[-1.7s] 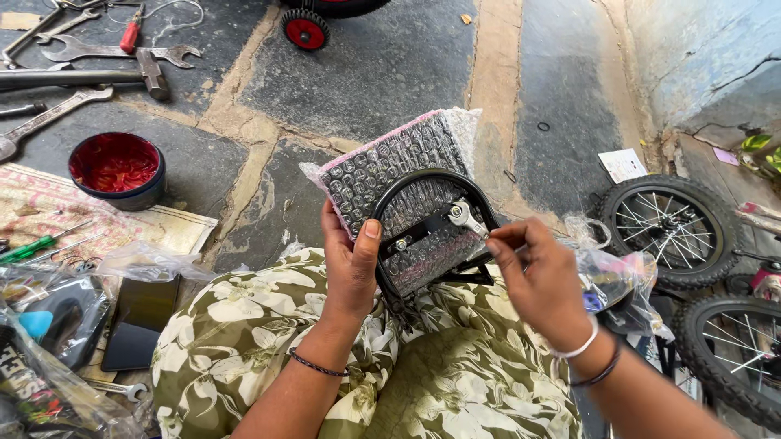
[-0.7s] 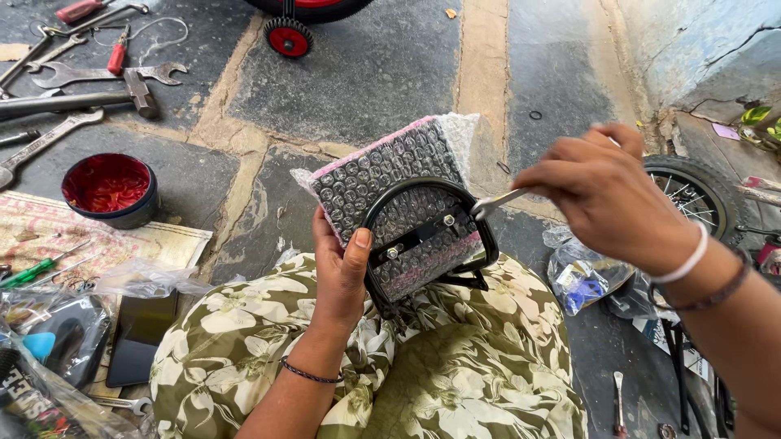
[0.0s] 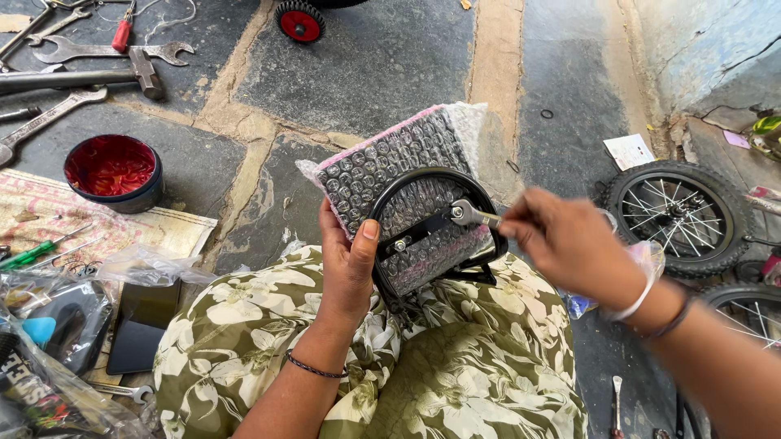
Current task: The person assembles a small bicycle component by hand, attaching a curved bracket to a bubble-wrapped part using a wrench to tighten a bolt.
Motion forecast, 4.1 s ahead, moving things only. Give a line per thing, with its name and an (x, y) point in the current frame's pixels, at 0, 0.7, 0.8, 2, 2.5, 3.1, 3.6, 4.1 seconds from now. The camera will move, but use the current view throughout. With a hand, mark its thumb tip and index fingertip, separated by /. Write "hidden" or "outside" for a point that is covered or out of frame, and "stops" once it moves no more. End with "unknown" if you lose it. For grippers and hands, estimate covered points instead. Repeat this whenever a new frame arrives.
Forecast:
bubble-wrapped pink seat with curved black bracket: (410, 205) (423, 208) (422, 205) (429, 220) (417, 207) (422, 212) (422, 209) (410, 202)
small silver open-ended wrench: (498, 222) (443, 273) (452, 302) (502, 196) (504, 248) (514, 191) (513, 187) (487, 243)
left hand: (369, 225)/(344, 187) (391, 244)/(352, 200) (384, 241)/(349, 199) (387, 241)/(360, 195) (375, 235)/(346, 193) (382, 236)/(354, 191) (384, 235)/(354, 190) (378, 235)/(341, 194)
right hand: (499, 235)/(508, 235) (453, 264)/(430, 284) (462, 298)/(438, 316) (527, 184)/(483, 202) (514, 258)/(511, 244) (540, 176)/(510, 184) (540, 174)/(509, 186) (487, 268)/(487, 225)

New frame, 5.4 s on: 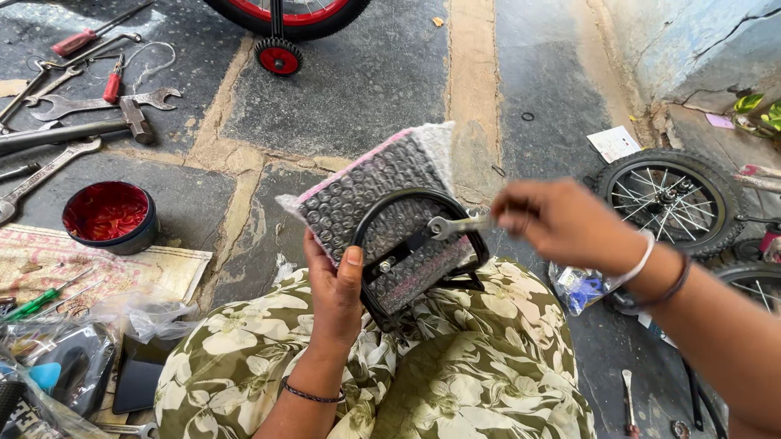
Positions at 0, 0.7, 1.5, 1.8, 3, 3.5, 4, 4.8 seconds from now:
bubble-wrapped pink seat with curved black bracket: (388, 222) (401, 229) (403, 227) (402, 227) (426, 235) (417, 225) (391, 222) (388, 221)
small silver open-ended wrench: (484, 222) (507, 222) (430, 286) (471, 341) (365, 343) (476, 279) (503, 265) (460, 243)
left hand: (355, 252)/(327, 214) (366, 254)/(338, 216) (370, 261)/(335, 218) (366, 257)/(337, 217) (391, 271)/(346, 225) (382, 257)/(351, 216) (356, 257)/(329, 216) (350, 245)/(332, 210)
right hand: (502, 227)/(491, 223) (529, 222)/(516, 212) (429, 297)/(412, 315) (469, 356)/(449, 355) (387, 325)/(348, 347) (493, 289)/(470, 279) (501, 225)/(499, 223) (499, 221)/(487, 216)

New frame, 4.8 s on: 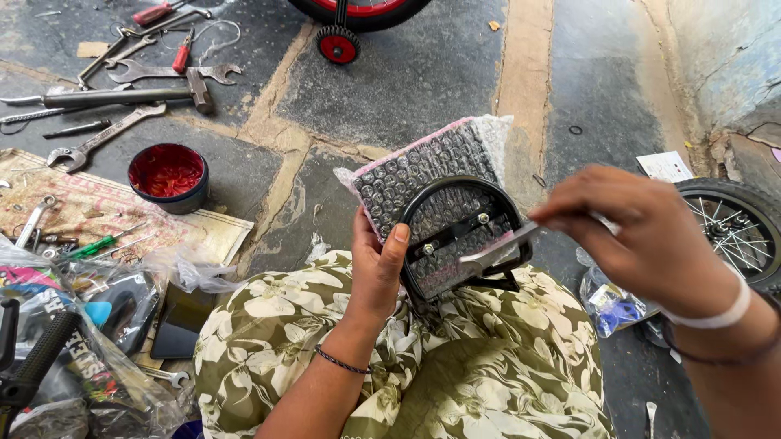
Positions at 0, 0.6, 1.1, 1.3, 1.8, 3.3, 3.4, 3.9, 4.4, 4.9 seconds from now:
bubble-wrapped pink seat with curved black bracket: (437, 212) (436, 211) (419, 206) (427, 206) (446, 209) (454, 217) (456, 216) (441, 214) (454, 217) (445, 216)
small silver open-ended wrench: (510, 240) (456, 206) (464, 239) (437, 295) (395, 270) (469, 302) (447, 316) (411, 366) (489, 236) (480, 246)
left hand: (400, 229)/(382, 195) (399, 228)/(382, 194) (384, 225)/(369, 193) (390, 227)/(370, 193) (397, 240)/(380, 210) (417, 240)/(393, 201) (423, 245)/(397, 205) (401, 241)/(377, 205) (414, 239)/(393, 200) (411, 238)/(390, 198)
right hand: (554, 223)/(542, 217) (476, 173)/(466, 169) (482, 235)/(487, 244) (447, 311)/(436, 329) (394, 286)/(365, 284) (473, 315)/(472, 344) (449, 331)/(432, 357) (421, 379)/(398, 393) (511, 233)/(499, 224) (497, 242)/(503, 246)

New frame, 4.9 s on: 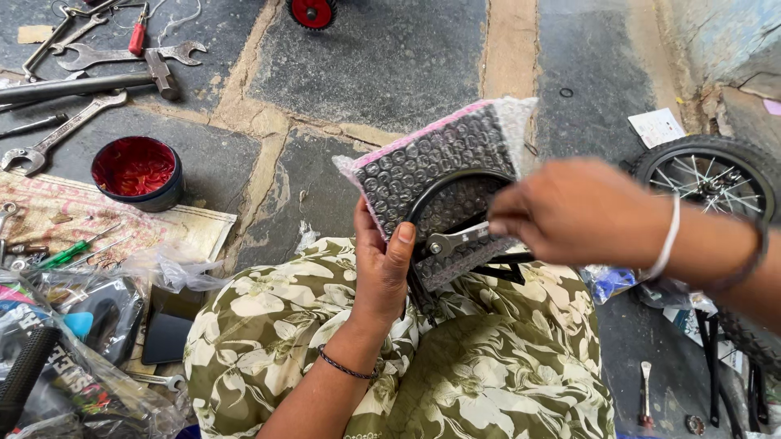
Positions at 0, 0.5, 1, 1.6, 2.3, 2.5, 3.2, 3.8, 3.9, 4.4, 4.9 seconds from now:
bubble-wrapped pink seat with curved black bracket: (443, 201) (450, 201) (437, 199) (448, 208) (457, 219) (456, 215) (453, 204) (417, 230) (425, 237) (464, 351) (450, 392)
small silver open-ended wrench: (481, 230) (405, 296) (514, 261) (470, 212) (469, 223) (467, 220) (443, 314) (582, 268) (548, 236) (523, 254) (521, 289)
left hand: (407, 227)/(383, 184) (410, 229)/(386, 187) (398, 227)/(373, 187) (412, 229)/(385, 186) (420, 237)/(397, 187) (419, 237)/(396, 188) (419, 237)/(387, 192) (378, 277)/(351, 234) (388, 288)/(361, 237) (334, 415)/(375, 300) (430, 427)/(305, 376)
right hand: (500, 226)/(505, 229) (410, 297)/(378, 307) (540, 289)/(518, 289) (491, 203)/(463, 203) (493, 208)/(449, 224) (496, 205)/(454, 217) (449, 302)/(433, 331) (544, 291)/(542, 265) (511, 276)/(531, 234) (496, 265)/(497, 247) (532, 340)/(518, 302)

